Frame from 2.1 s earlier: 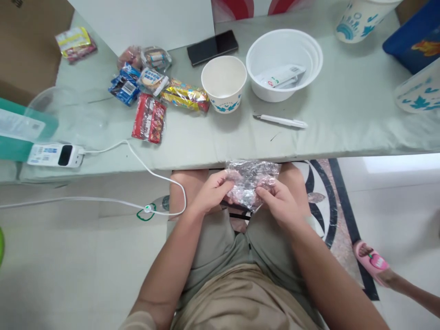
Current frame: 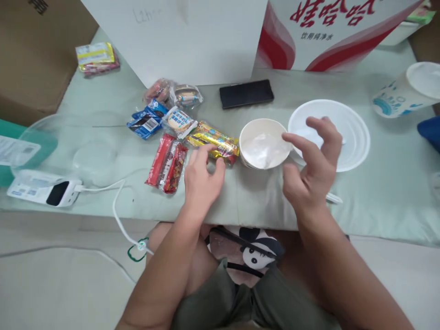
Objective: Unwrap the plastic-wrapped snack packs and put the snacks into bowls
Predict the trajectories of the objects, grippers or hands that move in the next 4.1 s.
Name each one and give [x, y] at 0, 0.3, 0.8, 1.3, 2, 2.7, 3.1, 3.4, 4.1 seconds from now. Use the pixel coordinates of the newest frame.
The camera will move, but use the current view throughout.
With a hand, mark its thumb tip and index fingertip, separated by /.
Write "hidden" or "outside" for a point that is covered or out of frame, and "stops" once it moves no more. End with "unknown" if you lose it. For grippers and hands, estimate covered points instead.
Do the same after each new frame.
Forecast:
bunch of yellow and brown snack sticks: [214, 142] [214, 140] [211, 137] [285, 193] [283, 201] [249, 169] [269, 178] [260, 168] [208, 145]
clear plastic wrap: [214, 142] [214, 140] [211, 137] [285, 197] [282, 205] [249, 169] [270, 176] [260, 168] [208, 148]
white utility knife: [331, 197] [331, 197] [331, 197] [331, 197] [331, 197] [316, 194] [324, 211] [340, 196] [289, 208]
left hand: [221, 162]/[220, 154] [234, 152]/[227, 142] [215, 156]/[205, 155] [272, 205]/[267, 204] [287, 230]/[291, 188] [262, 198]/[253, 186] [266, 209]/[278, 203] [260, 200]/[262, 199] [233, 192]/[204, 184]
right hand: [288, 161]/[281, 148] [269, 189]/[265, 186] [282, 204]/[278, 203] [297, 206]/[298, 173] [291, 206]/[288, 206] [310, 201]/[309, 197] [322, 211]/[308, 212] [333, 199]/[323, 204] [288, 212]/[279, 211]

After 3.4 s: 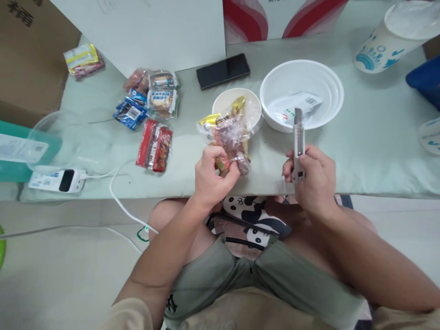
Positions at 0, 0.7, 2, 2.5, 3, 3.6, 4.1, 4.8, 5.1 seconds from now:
bunch of yellow and brown snack sticks: [230, 136] [172, 116] [247, 155] [260, 152] [258, 157] [240, 146] [233, 149] [254, 166] [254, 165]
clear plastic wrap: [230, 136] [172, 119] [245, 176] [250, 175] [256, 180] [245, 161] [249, 177] [251, 186] [222, 172]
white utility knife: [298, 147] [261, 169] [282, 155] stops
left hand: [231, 164]/[227, 159] [192, 150]/[168, 148] [248, 185]/[219, 133] [237, 158]/[232, 170] [242, 154]/[247, 147] [252, 158]/[252, 149] [223, 146]/[243, 148] [242, 157]/[253, 150] [214, 148]/[234, 138]
right hand: [295, 151]/[288, 159] [262, 175]/[257, 176] [257, 177]/[255, 149] [254, 167]/[257, 149] [260, 165]/[252, 153] [253, 175]/[258, 178] [295, 154]/[301, 149] [254, 167]/[245, 156] [252, 171]/[245, 157]

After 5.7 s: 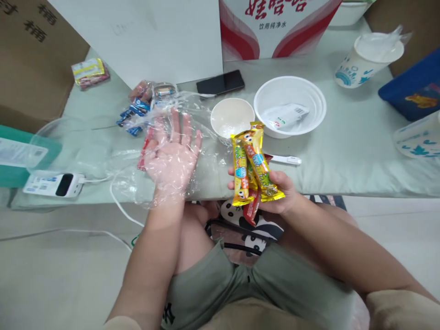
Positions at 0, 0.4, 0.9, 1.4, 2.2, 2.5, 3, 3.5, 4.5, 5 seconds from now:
bunch of yellow and brown snack sticks: [253, 170] [312, 97] [283, 103] [276, 111] [286, 105] stops
clear plastic wrap: [175, 151] [188, 148] [181, 148] [193, 149] [237, 197] [251, 208] [240, 210] [236, 182] [251, 170] [246, 173]
left hand: [163, 133]/[161, 119] [163, 133]/[165, 112] [162, 133]/[165, 113] [169, 132]/[178, 112] [224, 166]/[238, 186] [234, 178]/[237, 199] [214, 147]/[224, 183] [199, 136]/[199, 146] [204, 149]/[198, 145] [201, 149]/[200, 143]
right hand: [267, 174]/[234, 169] [309, 79]/[301, 92] [296, 84]/[314, 69] [277, 103]/[274, 103] [260, 165]/[282, 126] [304, 164]/[320, 133] [266, 164]/[267, 172] [281, 143]/[282, 154] [316, 142]/[300, 149] [294, 169]/[302, 166]

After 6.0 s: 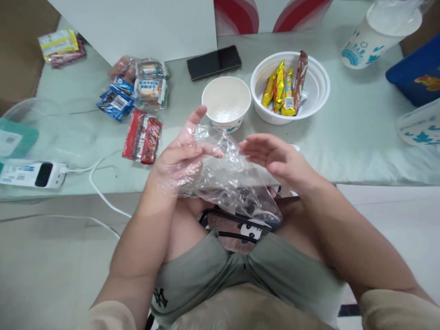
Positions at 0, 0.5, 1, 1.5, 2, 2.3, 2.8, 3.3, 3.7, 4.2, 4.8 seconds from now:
clear plastic wrap: [223, 176] [256, 169] [236, 140] [252, 130] [240, 163] [245, 178] [240, 167] [239, 166] [236, 166] [243, 161] [235, 151]
left hand: [205, 151]/[208, 109] [194, 152]/[211, 121] [211, 149]/[194, 116] [226, 176]/[232, 146] [223, 165]/[222, 166] [220, 144]/[214, 153] [236, 163]/[232, 154] [213, 151]/[214, 153] [219, 164]/[225, 150] [243, 172]/[245, 155] [227, 156]/[227, 147]
right hand: [260, 171]/[247, 146] [259, 155]/[260, 155] [262, 149]/[258, 126] [256, 176]/[254, 152] [258, 167]/[261, 171] [260, 152]/[260, 146] [247, 157]/[252, 153] [265, 154]/[260, 160] [247, 171]/[250, 153] [250, 179]/[243, 175] [234, 159]/[244, 158]

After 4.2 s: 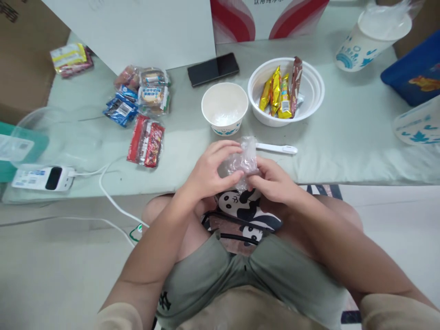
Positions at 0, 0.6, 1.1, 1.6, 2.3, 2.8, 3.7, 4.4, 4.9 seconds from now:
clear plastic wrap: [241, 163] [234, 153] [225, 98] [222, 113] stops
white utility knife: [274, 148] [274, 148] [274, 148] [274, 148] [263, 148] [272, 151] [258, 161] [264, 168] [253, 173]
bunch of red and silver snack packets: [146, 141] [146, 141] [148, 132] [144, 125] [196, 148] [230, 162] [234, 158] [231, 154] [225, 149]
clear plastic wrap: [146, 141] [146, 141] [148, 132] [144, 125] [193, 148] [234, 162] [240, 152] [234, 149] [226, 149]
left hand: [241, 173]/[243, 157] [226, 158]/[225, 150] [155, 137]/[142, 127] [159, 139]/[141, 130] [165, 128]/[207, 131] [230, 156]/[227, 149] [225, 147]/[234, 138] [238, 154]/[234, 143] [234, 159]/[221, 149]
right hand: [248, 181]/[241, 176] [232, 162]/[242, 160] [237, 105]/[227, 99] [212, 103]/[208, 107] [268, 149]/[269, 138] [263, 156]/[266, 155] [252, 165]/[244, 161] [263, 158]/[253, 173] [242, 165]/[244, 178]

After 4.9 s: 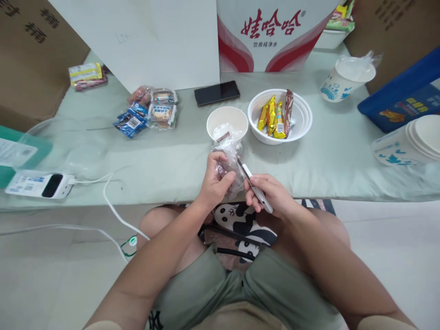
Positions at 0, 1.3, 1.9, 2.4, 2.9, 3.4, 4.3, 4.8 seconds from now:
white utility knife: [254, 186] [273, 161] [281, 169] stops
bunch of red and silver snack packets: [228, 163] [213, 165] [229, 172] [236, 167] [237, 165] [233, 167] [238, 169] [237, 173]
clear plastic wrap: [229, 163] [213, 176] [227, 185] [238, 178] [245, 174] [262, 172] [236, 183] [235, 185]
left hand: [236, 173]/[224, 163] [202, 158]/[195, 128] [214, 171]/[220, 136] [243, 175]/[236, 147] [249, 177]/[226, 147] [239, 169]/[235, 154] [242, 170]/[244, 155] [240, 174]/[243, 164]
right hand: [244, 178]/[245, 190] [270, 163]/[271, 157] [238, 184]/[237, 177] [239, 176]/[239, 169] [251, 174]/[254, 179] [289, 162]/[298, 152] [233, 182]/[246, 162] [231, 184]/[240, 170]

